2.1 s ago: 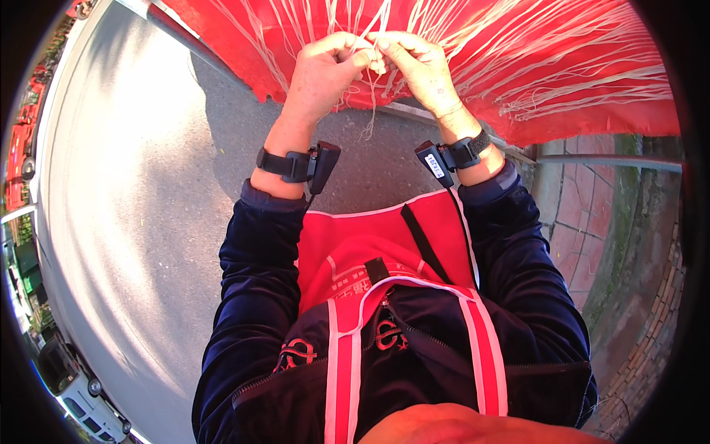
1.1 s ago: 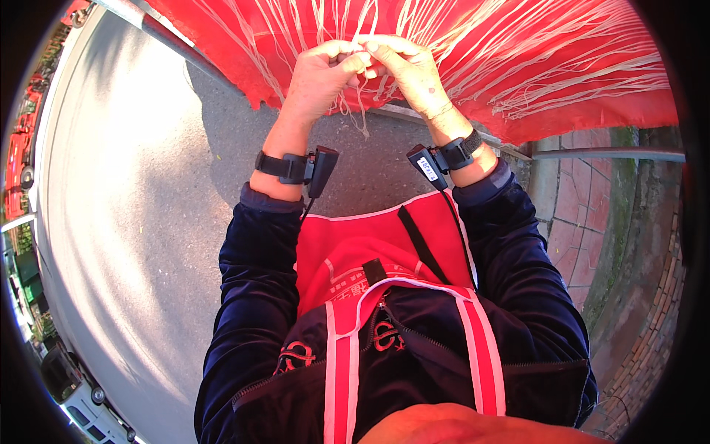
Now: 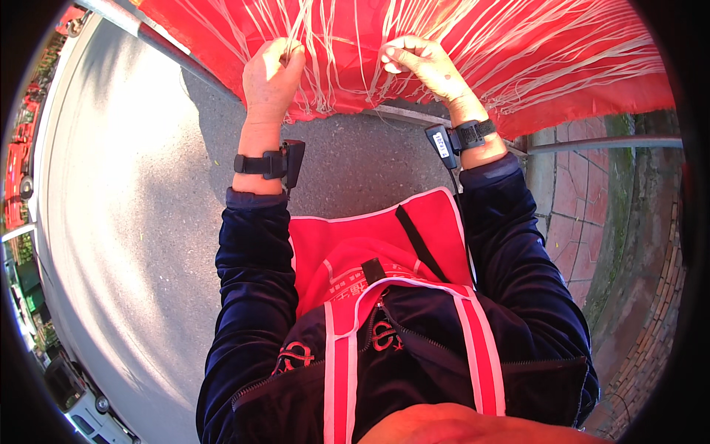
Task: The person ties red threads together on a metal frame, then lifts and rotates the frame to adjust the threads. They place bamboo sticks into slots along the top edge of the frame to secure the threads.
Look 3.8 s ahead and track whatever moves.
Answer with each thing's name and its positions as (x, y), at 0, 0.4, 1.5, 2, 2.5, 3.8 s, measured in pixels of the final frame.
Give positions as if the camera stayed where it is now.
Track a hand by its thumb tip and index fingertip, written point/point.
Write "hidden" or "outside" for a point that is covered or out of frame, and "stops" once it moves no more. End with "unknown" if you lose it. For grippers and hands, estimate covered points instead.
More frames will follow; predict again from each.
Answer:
bunch of pale hanging threads: (349, 44) (353, 43) (351, 44) (362, 43) (438, 17) (438, 17)
left hand: (299, 52)/(295, 51) (320, 52)/(308, 39) (310, 37)/(314, 37) (366, 62)/(351, 49) (289, 39)/(290, 33) (345, 165)/(350, 167)
right hand: (391, 50)/(384, 50) (378, 47)/(375, 44) (390, 43)/(386, 38) (373, 48)/(364, 40) (494, 55)/(482, 51) (276, 19)/(261, 22)

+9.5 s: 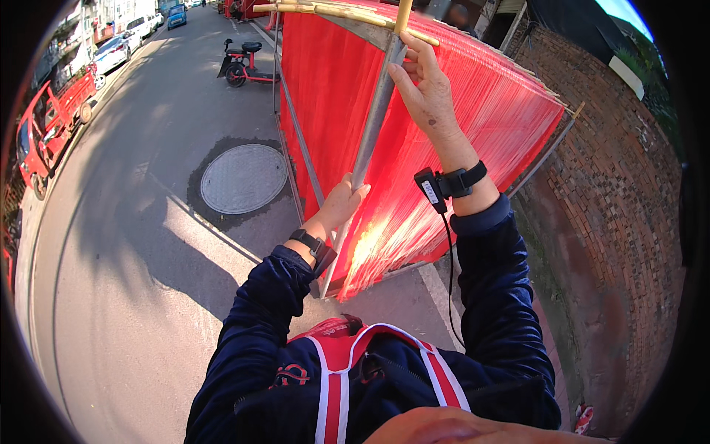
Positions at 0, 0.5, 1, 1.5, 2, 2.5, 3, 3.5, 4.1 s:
metal rack with red sheets and bamboo sticks: (399, 139) (397, 144) (387, 130) (382, 119) (379, 132) (382, 125) (393, 132) (400, 142) (363, 154)
left hand: (368, 187)/(360, 181) (373, 193)/(366, 188) (380, 204)/(375, 197) (352, 222)/(359, 215) (329, 213)/(331, 213) (360, 214)/(360, 199) (371, 212)/(366, 217) (354, 203)/(353, 209) (338, 200)/(334, 207)
right hand: (388, 69)/(402, 36) (380, 92)/(395, 77) (394, 101)/(397, 99) (409, 106)/(410, 106) (403, 105)/(405, 106) (391, 105)/(394, 105) (359, 135)/(361, 136) (361, 197)/(365, 177) (499, 270)/(495, 270)

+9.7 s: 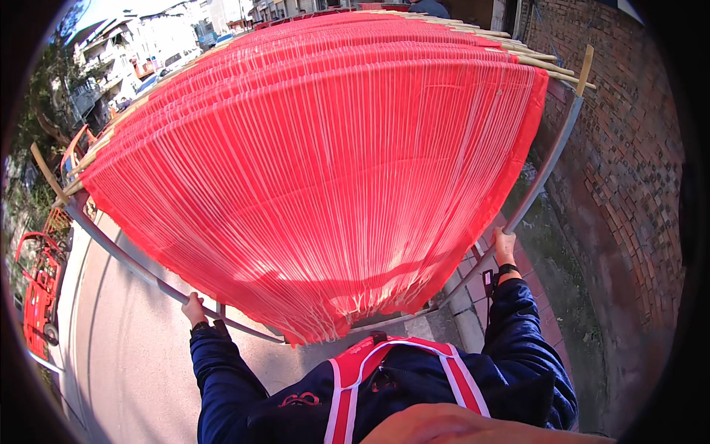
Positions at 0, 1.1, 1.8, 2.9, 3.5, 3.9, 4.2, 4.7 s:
metal rack with red sheets and bamboo sticks: (324, 180) (323, 178) (328, 180) (329, 172) (335, 172) (300, 174) (279, 174) (254, 196)
bunch of pale hanging threads: (330, 196) (329, 194) (333, 197) (331, 189) (336, 189) (303, 182) (284, 180) (258, 193)
left hand: (193, 291)/(195, 295) (193, 291)/(194, 294) (192, 287)/(195, 290) (193, 294)/(195, 300) (192, 295)/(196, 300) (211, 300)/(217, 305) (211, 297)/(215, 300) (211, 296)/(211, 297)

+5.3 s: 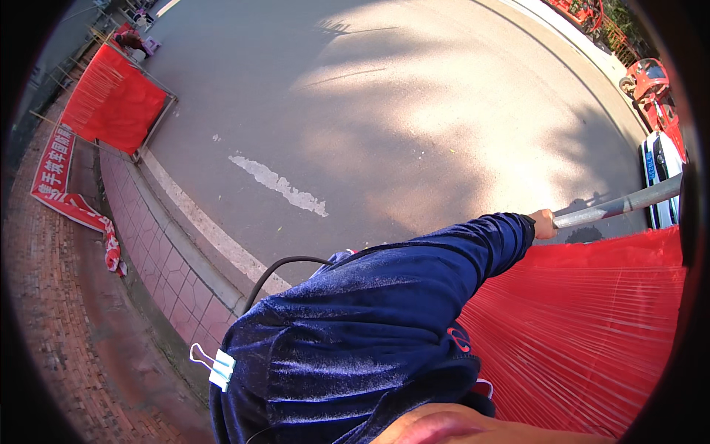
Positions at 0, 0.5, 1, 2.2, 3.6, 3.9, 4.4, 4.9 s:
metal rack with red sheets and bamboo sticks: (577, 327) (581, 331) (542, 396) (531, 434) outside outside outside outside
bunch of pale hanging threads: (577, 339) (581, 342) (542, 396) (524, 427) outside outside outside hidden
left hand: (553, 233)/(551, 228) (555, 234)/(551, 229) (549, 230)/(539, 230) (528, 234)/(518, 229) outside outside outside outside

